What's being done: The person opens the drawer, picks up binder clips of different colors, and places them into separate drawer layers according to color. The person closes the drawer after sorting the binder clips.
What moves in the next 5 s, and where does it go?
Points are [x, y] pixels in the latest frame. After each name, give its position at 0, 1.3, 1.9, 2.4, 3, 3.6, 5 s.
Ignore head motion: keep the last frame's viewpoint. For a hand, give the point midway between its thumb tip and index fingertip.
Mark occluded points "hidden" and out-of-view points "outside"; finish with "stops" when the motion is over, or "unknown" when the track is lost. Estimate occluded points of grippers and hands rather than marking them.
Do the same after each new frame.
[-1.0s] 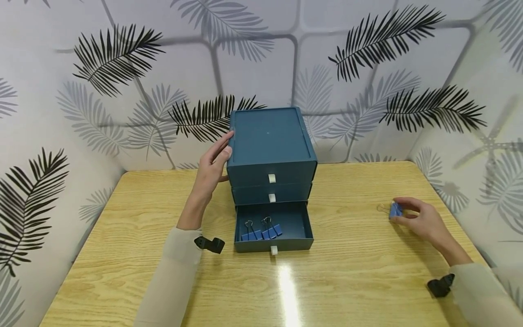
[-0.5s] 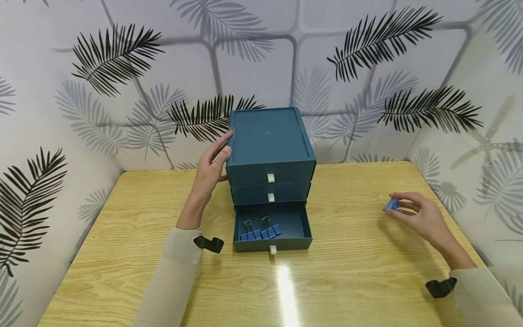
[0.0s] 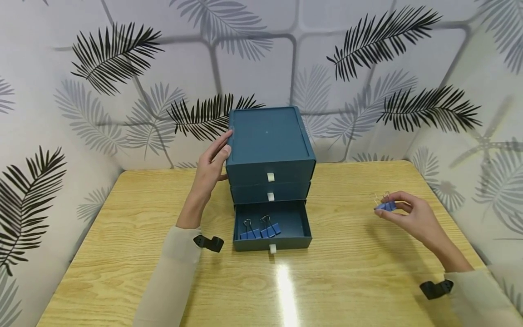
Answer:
blue binder clip: [385, 206] [374, 211] [362, 216] [350, 219] [334, 218] [315, 219] [288, 220]
right hand: [371, 204] [366, 206] [357, 212] [347, 214] [333, 215] [315, 214] [290, 214]

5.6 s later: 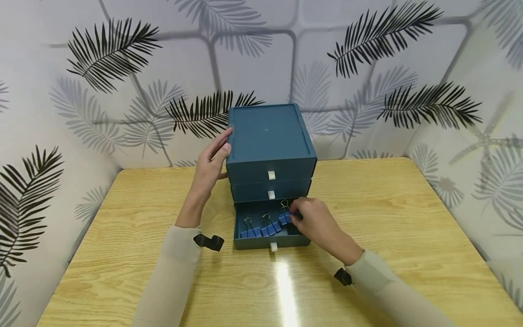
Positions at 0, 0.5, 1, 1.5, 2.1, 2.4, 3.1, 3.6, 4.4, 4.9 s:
teal plastic drawer with white tab: [272, 230] [272, 230] [272, 230] [272, 230] [272, 230] [272, 230] [272, 230] [273, 229] [272, 223] [272, 219]
right hand: [289, 211] [288, 212] [293, 213] [301, 222] [294, 242] [286, 247] [273, 246] [273, 241] [272, 233] [272, 227]

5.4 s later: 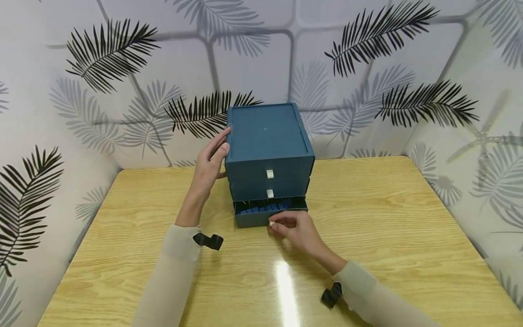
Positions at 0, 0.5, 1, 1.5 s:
right hand: [271, 219] [270, 212] [270, 207] unknown

